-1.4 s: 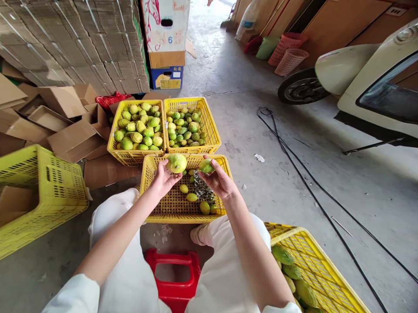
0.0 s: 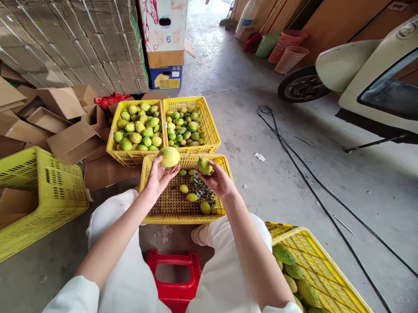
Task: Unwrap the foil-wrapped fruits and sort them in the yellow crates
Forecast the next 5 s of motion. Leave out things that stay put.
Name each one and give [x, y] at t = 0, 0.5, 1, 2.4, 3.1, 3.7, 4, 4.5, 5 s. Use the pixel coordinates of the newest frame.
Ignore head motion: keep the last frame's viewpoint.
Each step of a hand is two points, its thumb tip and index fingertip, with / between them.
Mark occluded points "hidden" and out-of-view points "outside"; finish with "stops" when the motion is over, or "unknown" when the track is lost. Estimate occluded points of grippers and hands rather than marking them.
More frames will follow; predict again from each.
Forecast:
elongated green lemon: [205, 165] [203, 163] [212, 160] [210, 160] [208, 160] [207, 159] [207, 159] [207, 157] [210, 161]
right hand: [207, 160]/[206, 159] [207, 161]/[205, 157] [220, 150]/[209, 156] [214, 154]/[208, 156] stops

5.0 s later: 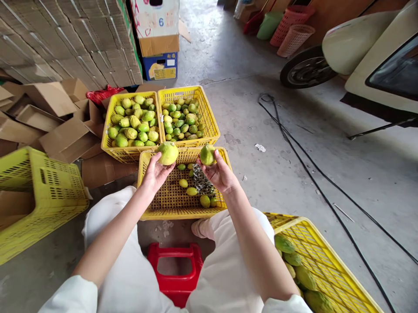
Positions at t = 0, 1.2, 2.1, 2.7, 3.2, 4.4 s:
right hand: [211, 150]/[207, 151] [217, 155]/[217, 151] [216, 149]/[216, 149] [217, 149]/[214, 149] [214, 153]/[217, 146] [211, 153]/[216, 151]

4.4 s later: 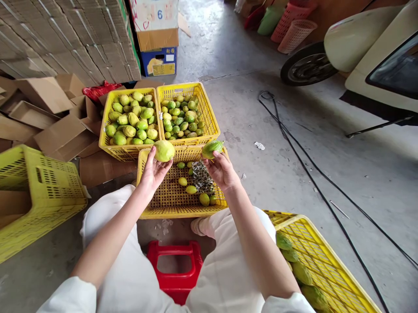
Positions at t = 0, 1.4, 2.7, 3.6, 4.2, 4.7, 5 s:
elongated green lemon: [212, 149] [206, 152] [203, 151] [205, 153] [204, 155] [205, 153] [206, 152]
left hand: [155, 147]/[159, 146] [158, 149]/[162, 148] [153, 148]/[156, 147] [156, 150]/[157, 146] [166, 154]/[166, 150] [165, 151]/[165, 148] [164, 151]/[164, 148]
right hand: [212, 152]/[217, 150] [212, 152]/[211, 151] [206, 158]/[209, 150] [207, 155]/[213, 152] [206, 152]/[207, 153] [209, 153]/[210, 148] [210, 152]/[211, 146]

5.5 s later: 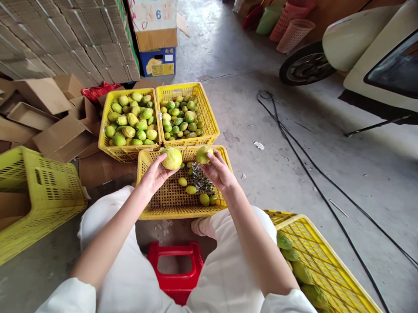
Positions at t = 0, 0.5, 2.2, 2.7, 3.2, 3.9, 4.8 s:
large yellow-green lemon: [171, 158] [158, 162] hidden hidden hidden hidden hidden
elongated green lemon: [204, 155] [192, 181] hidden hidden hidden hidden hidden
left hand: [166, 154]/[166, 151] [154, 157]/[154, 159] [96, 92]/[108, 102] [139, 137]/[138, 133] [181, 188]/[179, 177] [186, 186]/[185, 173] [180, 184]/[182, 178]
right hand: [208, 153]/[210, 150] [193, 178]/[195, 177] [189, 202]/[186, 199] [188, 200]/[187, 200] [187, 202]/[186, 204] [185, 205]/[185, 207] [184, 205]/[184, 206]

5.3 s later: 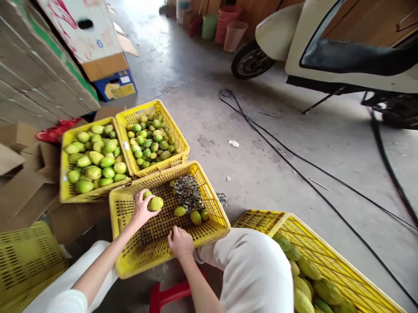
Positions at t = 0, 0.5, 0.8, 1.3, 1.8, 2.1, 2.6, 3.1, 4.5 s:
small green lemon: [147, 195] [145, 207] [143, 217] [138, 241] [133, 235] [123, 232] [128, 230] [134, 231] [126, 227]
medium yellowish lemon: [155, 203] [129, 238] [146, 228] [174, 227] [164, 235] [162, 233] [166, 224] [163, 223] [164, 228]
left hand: [158, 208]/[155, 198] [139, 247]/[131, 223] [158, 242]/[149, 221] [129, 241]/[132, 236] [122, 236]/[129, 234] [113, 230]/[123, 234] [123, 231]/[123, 231] [126, 236]/[130, 230] [117, 231]/[121, 227]
right hand: [173, 232]/[172, 234] [132, 248]/[141, 230] [142, 235]/[152, 224] [177, 220]/[172, 217] [161, 238]/[165, 222] [166, 232]/[168, 218] [171, 219]/[170, 213] [169, 218]/[168, 212] [168, 217]/[160, 220]

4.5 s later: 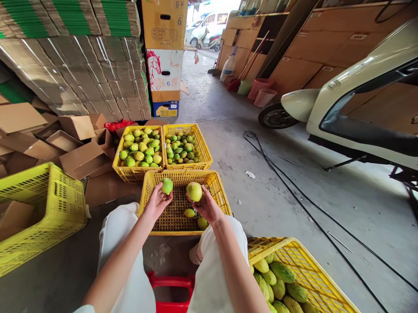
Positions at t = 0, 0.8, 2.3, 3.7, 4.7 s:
left hand: [162, 184]/[164, 183] [163, 185]/[165, 183] [165, 186]/[169, 189] [170, 189]/[170, 189] [171, 189]/[171, 186]
right hand: [199, 185]/[191, 188] [197, 188]/[195, 187] [201, 185]/[198, 186] [201, 184]/[200, 182] [198, 188]/[198, 187]

